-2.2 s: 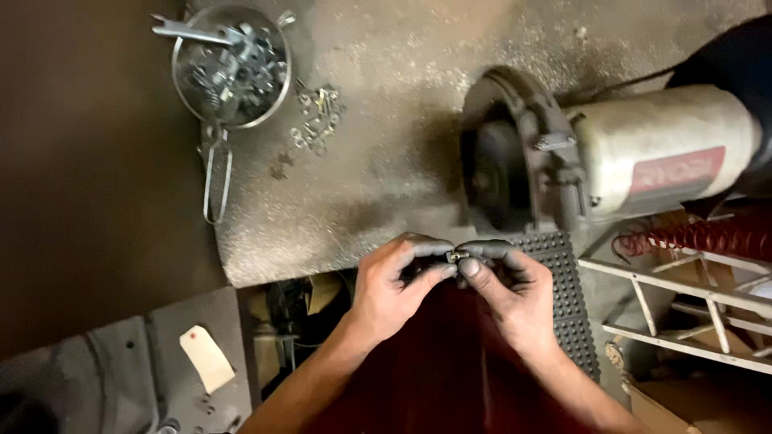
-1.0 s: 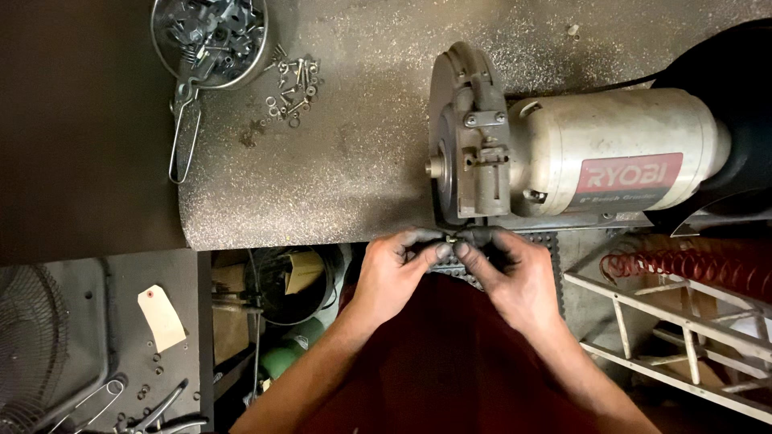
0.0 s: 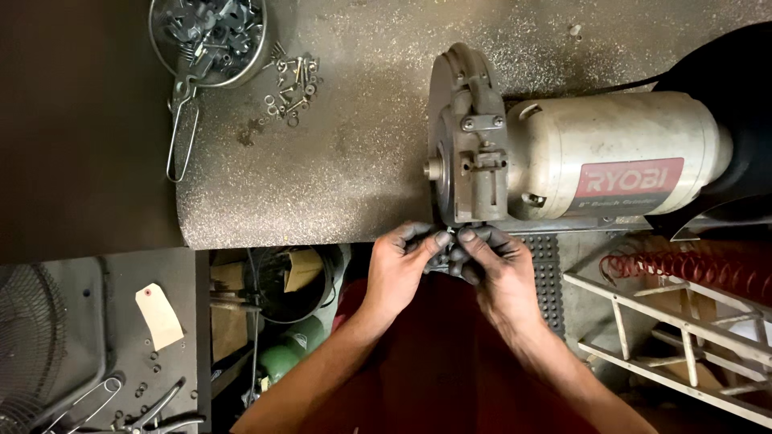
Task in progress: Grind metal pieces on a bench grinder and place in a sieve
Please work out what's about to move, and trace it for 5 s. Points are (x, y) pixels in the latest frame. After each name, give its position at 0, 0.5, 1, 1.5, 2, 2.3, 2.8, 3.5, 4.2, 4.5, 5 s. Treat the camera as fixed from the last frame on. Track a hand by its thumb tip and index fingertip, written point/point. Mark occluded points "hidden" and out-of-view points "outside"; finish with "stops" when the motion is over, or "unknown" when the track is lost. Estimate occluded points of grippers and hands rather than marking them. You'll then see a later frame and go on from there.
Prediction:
right hand: (462, 230)/(460, 243) (463, 227)/(459, 239) (465, 227)/(462, 238) (469, 223)/(460, 238) (469, 224)/(458, 243) (473, 238)/(460, 255) (457, 250)/(461, 246) (466, 228)/(455, 241) stops

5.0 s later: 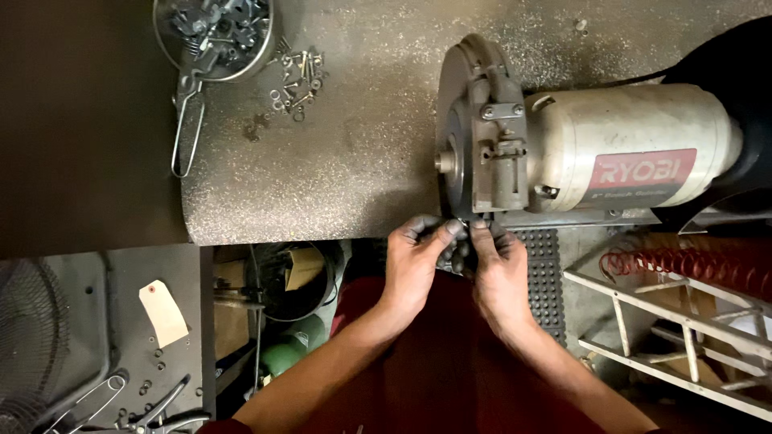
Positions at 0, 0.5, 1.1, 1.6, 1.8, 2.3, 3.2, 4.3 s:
right hand: (477, 217)/(462, 238) (465, 236)/(468, 231) (474, 226)/(470, 229) (478, 231)/(473, 232) (479, 229)/(473, 230) (481, 234)/(476, 232) (476, 232)/(472, 233) (478, 226)/(474, 226)

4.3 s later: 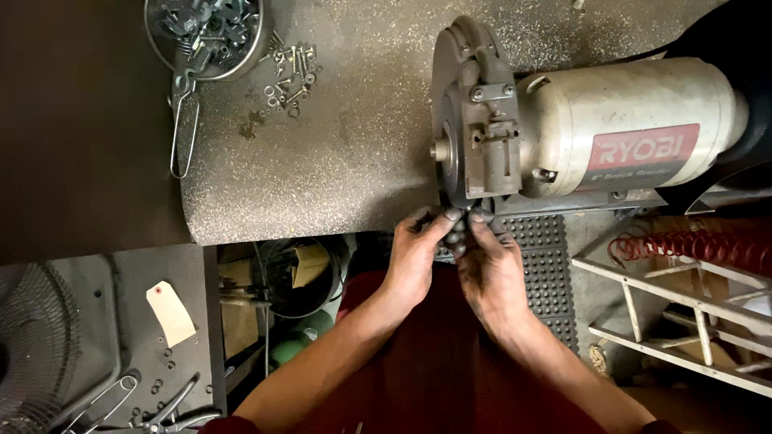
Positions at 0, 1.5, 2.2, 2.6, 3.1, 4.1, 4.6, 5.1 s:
small steel bolt: (467, 210) (469, 211) (438, 242) (370, 235) (256, 199) (208, 193) (192, 194) (194, 192)
left hand: (456, 210)/(453, 214) (463, 222)/(456, 219) (430, 258)/(433, 228) (364, 238)/(357, 224) (235, 198)/(228, 184) (168, 191)/(159, 176) (161, 193)/(153, 172) (172, 196)/(158, 177)
right hand: (475, 214)/(472, 215) (479, 217)/(472, 223) (450, 250)/(437, 240) (388, 227)/(375, 225) (283, 207)/(284, 195) (241, 202)/(240, 190) (220, 211)/(229, 197) (221, 200)/(225, 189)

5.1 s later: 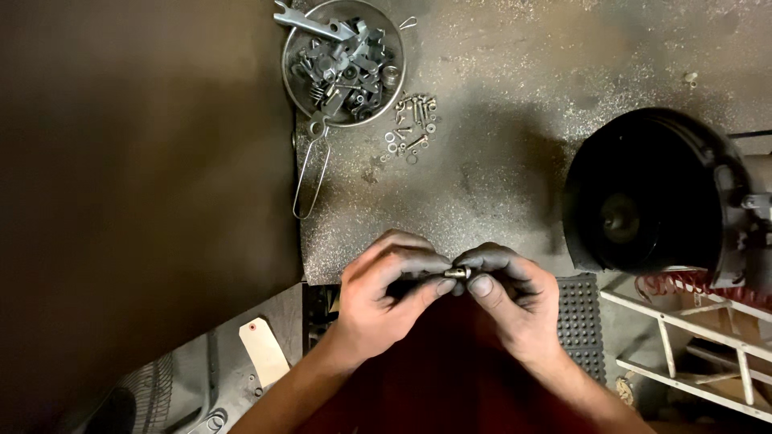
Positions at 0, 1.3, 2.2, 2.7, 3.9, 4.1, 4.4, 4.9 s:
small round steel washer: hidden hidden (428, 153) (550, 247) (620, 287) (627, 289) (615, 282) (619, 282)
left hand: (453, 281)/(445, 264) (383, 193)/(382, 181) (388, 200)/(380, 200) (560, 254)/(571, 232) (614, 290)/(602, 282) (615, 294)/(601, 283) (612, 290)/(599, 279) (614, 285)/(606, 281)
right hand: (474, 281)/(463, 265) (432, 147)/(444, 146) (432, 160)/(430, 144) (546, 256)/(533, 244) (636, 286)/(630, 286) (644, 289)/(631, 289) (627, 290)/(619, 289) (630, 285)/(618, 289)

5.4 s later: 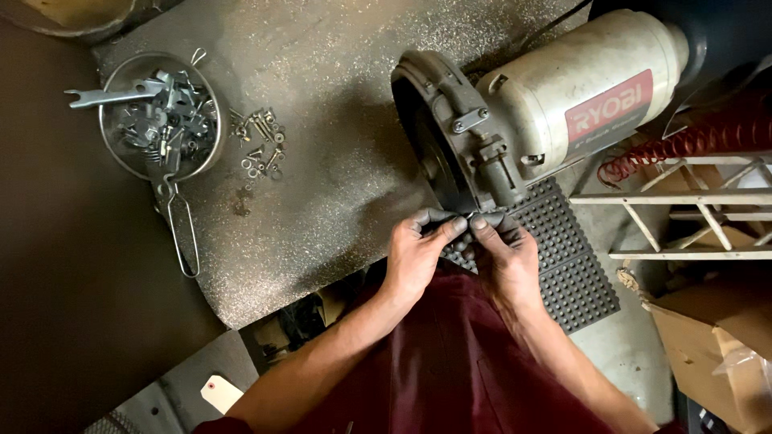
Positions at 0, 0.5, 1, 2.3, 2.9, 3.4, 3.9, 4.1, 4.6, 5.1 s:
left hand: (463, 219)/(459, 220) (462, 224)/(460, 223) (463, 220)/(459, 220) (458, 240)/(457, 224) (464, 223)/(462, 223) (467, 219)/(464, 219) (469, 234)/(461, 220) (466, 232)/(458, 217) (457, 230)/(455, 223) (465, 221)/(462, 225)
right hand: (476, 218)/(471, 225) (469, 221)/(467, 227) (471, 215)/(468, 226) (472, 230)/(465, 231) (471, 213)/(465, 229) (474, 213)/(466, 234) (474, 227)/(468, 235) (471, 237)/(472, 226) (471, 224)/(470, 229) (477, 216)/(479, 235)

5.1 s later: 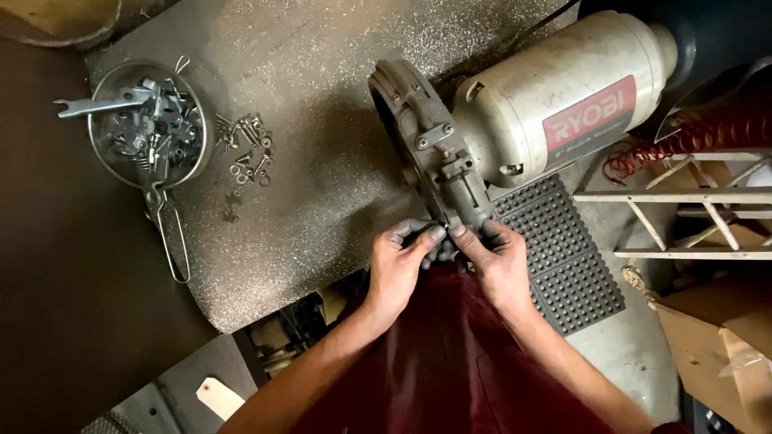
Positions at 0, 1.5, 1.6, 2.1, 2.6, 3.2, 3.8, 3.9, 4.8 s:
small round steel washer: (446, 227) (445, 238) (444, 234) (445, 226) (447, 224) (453, 226) (454, 224) (454, 224) (403, 264)
left hand: (445, 230)/(444, 233) (440, 245)/(438, 235) (440, 244)/(440, 233) (443, 231)/(441, 232) (443, 226)/(440, 232) (450, 226)/(448, 229) (449, 225)/(448, 226) (448, 224)/(447, 226) (397, 274)/(396, 251)
right hand: (459, 225)/(462, 243) (450, 247)/(453, 238) (451, 242)/(451, 234) (454, 228)/(454, 245) (454, 223)/(456, 245) (465, 218)/(458, 228) (464, 221)/(457, 226) (461, 218)/(454, 224) (411, 260)/(401, 255)

